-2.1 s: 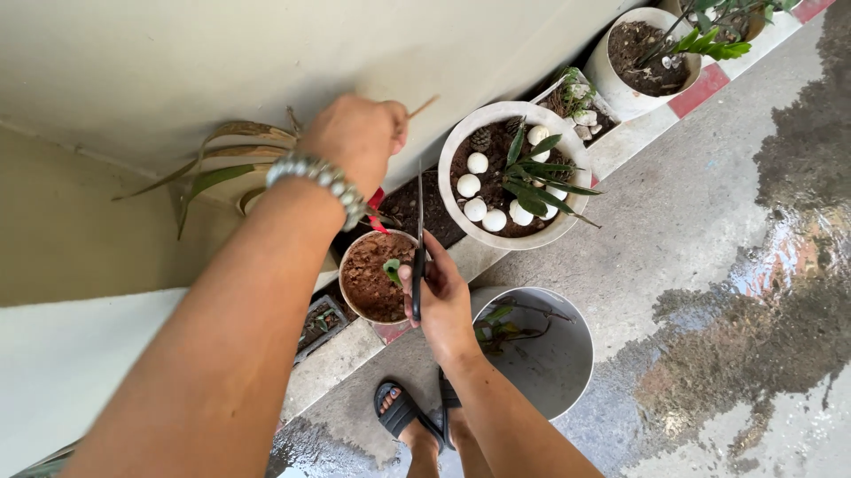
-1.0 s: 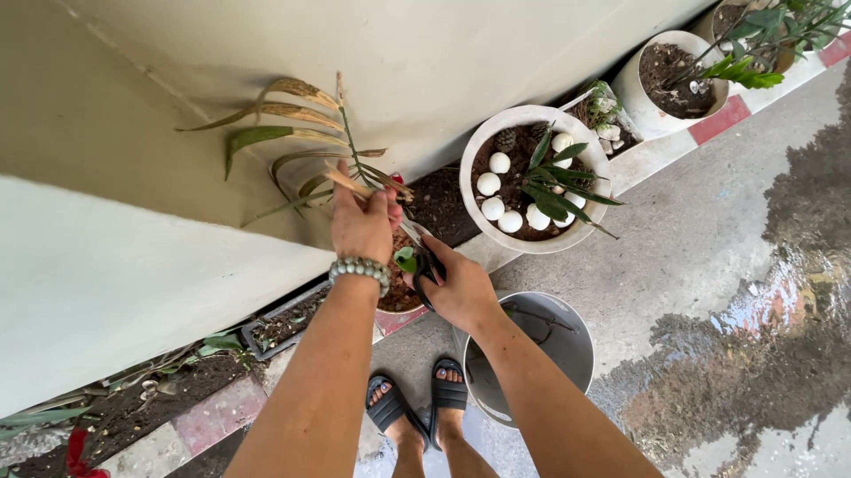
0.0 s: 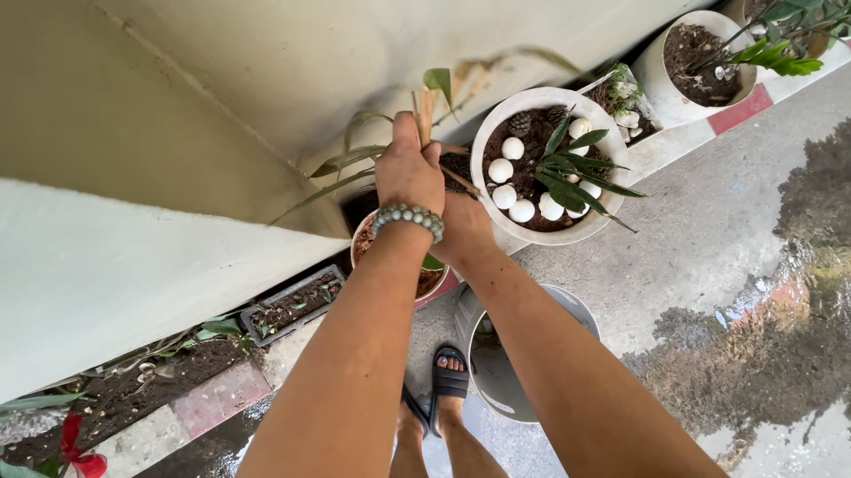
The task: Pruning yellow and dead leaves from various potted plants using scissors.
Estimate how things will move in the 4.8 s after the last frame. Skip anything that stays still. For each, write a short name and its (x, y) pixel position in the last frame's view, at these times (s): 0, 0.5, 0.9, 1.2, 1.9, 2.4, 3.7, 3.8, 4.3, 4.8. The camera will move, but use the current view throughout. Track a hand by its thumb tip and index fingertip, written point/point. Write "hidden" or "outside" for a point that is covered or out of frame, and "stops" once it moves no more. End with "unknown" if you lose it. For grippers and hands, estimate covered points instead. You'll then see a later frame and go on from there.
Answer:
black-handled scissors: hidden hidden hidden (524, 286) (595, 413) (604, 448) (628, 378) (645, 380) (655, 362) (632, 344)
withered yellow-brown palm frond bunch: (436, 106) (483, 132) (542, 160) (547, 223) (539, 371) (537, 394) (564, 419) stops
small green leaf tip: hidden hidden hidden hidden hidden hidden hidden hidden (579, 304) (557, 316)
left hand: (432, 144)/(416, 133) (458, 149)/(448, 154) (507, 168)/(496, 161) (530, 234)/(520, 229) (534, 384)/(531, 380) (518, 411)/(509, 390) (582, 312)/(575, 304) (582, 310)/(574, 305) (595, 324)/(577, 313) (564, 334)/(561, 318)
right hand: (420, 229)/(434, 223) (415, 231)/(423, 209) (455, 256)/(458, 239) (518, 301)/(529, 274) (573, 419)/(599, 406) (586, 457)/(609, 444) (626, 386)/(618, 367) (645, 389)/(629, 366) (654, 371)/(632, 359) (631, 357)/(609, 343)

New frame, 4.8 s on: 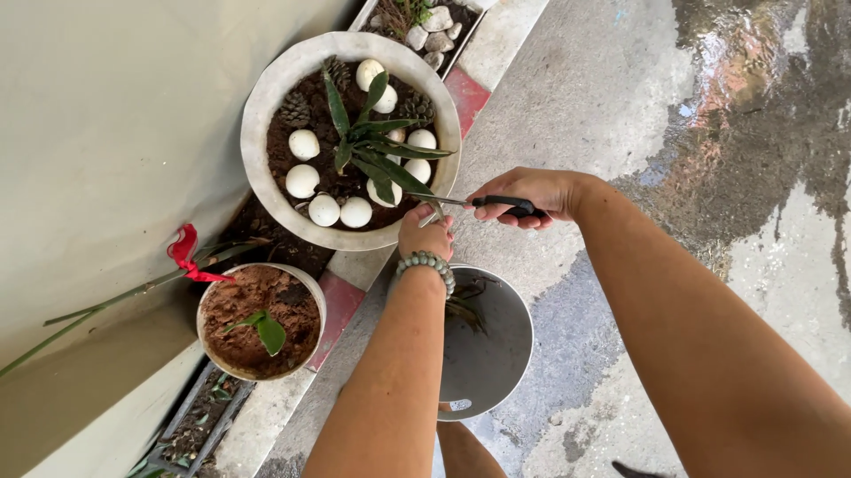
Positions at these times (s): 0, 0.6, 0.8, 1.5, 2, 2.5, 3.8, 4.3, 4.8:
black-handled scissors: (481, 202) (473, 207) (476, 209) (499, 253) (513, 278) (472, 249) (447, 231) (445, 218) (438, 205)
small green leaf tip: (431, 210) (427, 217) (424, 219) (441, 262) hidden hidden hidden hidden hidden
left hand: (446, 223)/(437, 209) (438, 232)/(433, 216) (434, 234)/(432, 217) (451, 277)/(449, 267) (443, 293)/(442, 280) (401, 193)/(381, 191) (381, 205)/(393, 206) (389, 192)/(398, 197) (401, 203)/(407, 203)
right hand: (479, 218)/(466, 212) (475, 224)/(460, 211) (479, 229)/(462, 214) (497, 270)/(486, 260) (510, 295)/(496, 283) (467, 270)/(459, 239) (433, 248)/(439, 233) (427, 237)/(439, 222) (421, 226)/(440, 227)

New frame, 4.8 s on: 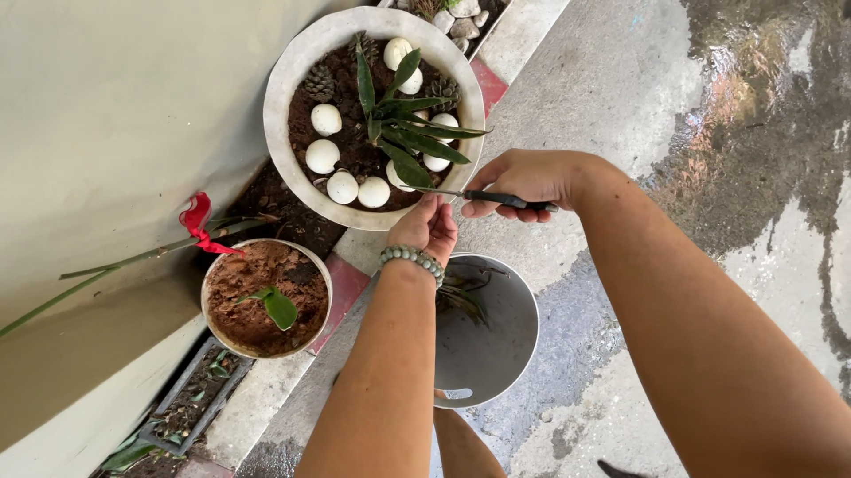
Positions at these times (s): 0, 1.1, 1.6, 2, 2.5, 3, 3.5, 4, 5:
black-handled scissors: (479, 195) (505, 255) (522, 290) (512, 258) (462, 213) (389, 231) (434, 197) (455, 208) (413, 218)
left hand: (429, 194)/(434, 193) (456, 261)/(455, 260) (452, 289)/(452, 279) (372, 190)/(371, 197) (366, 161)/(359, 161) (347, 176)/(344, 179) (332, 177)/(329, 181) (393, 184)/(389, 185) (405, 148)/(403, 152)
right hand: (462, 214)/(477, 218) (502, 278)/(497, 258) (521, 314)/(512, 293) (515, 288)/(497, 250) (439, 208)/(440, 222) (387, 206)/(377, 232) (413, 210)/(428, 213) (439, 187)/(443, 211) (427, 186)/(406, 216)

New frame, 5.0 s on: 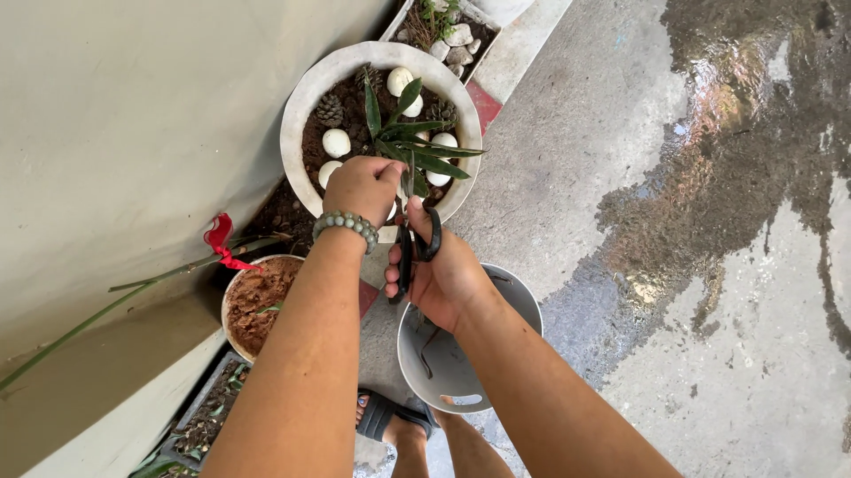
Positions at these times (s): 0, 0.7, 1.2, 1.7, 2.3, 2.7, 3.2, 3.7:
black-handled scissors: (407, 228) (409, 225) (410, 227) (408, 231) (405, 227) (413, 223) (458, 264) (501, 292)
left hand: (399, 165)/(398, 170) (399, 178)/(398, 180) (400, 164)/(376, 164) (415, 185)/(415, 183) (422, 183)/(424, 181) (425, 191)/(426, 192) (394, 211)/(397, 206) (467, 302)/(465, 300)
right hand: (417, 199)/(401, 227) (402, 206)/(395, 226) (392, 216)/(389, 233) (394, 227)/(401, 219) (404, 223)/(411, 206) (411, 226)/(418, 202) (435, 274)/(461, 252) (488, 300)/(500, 281)

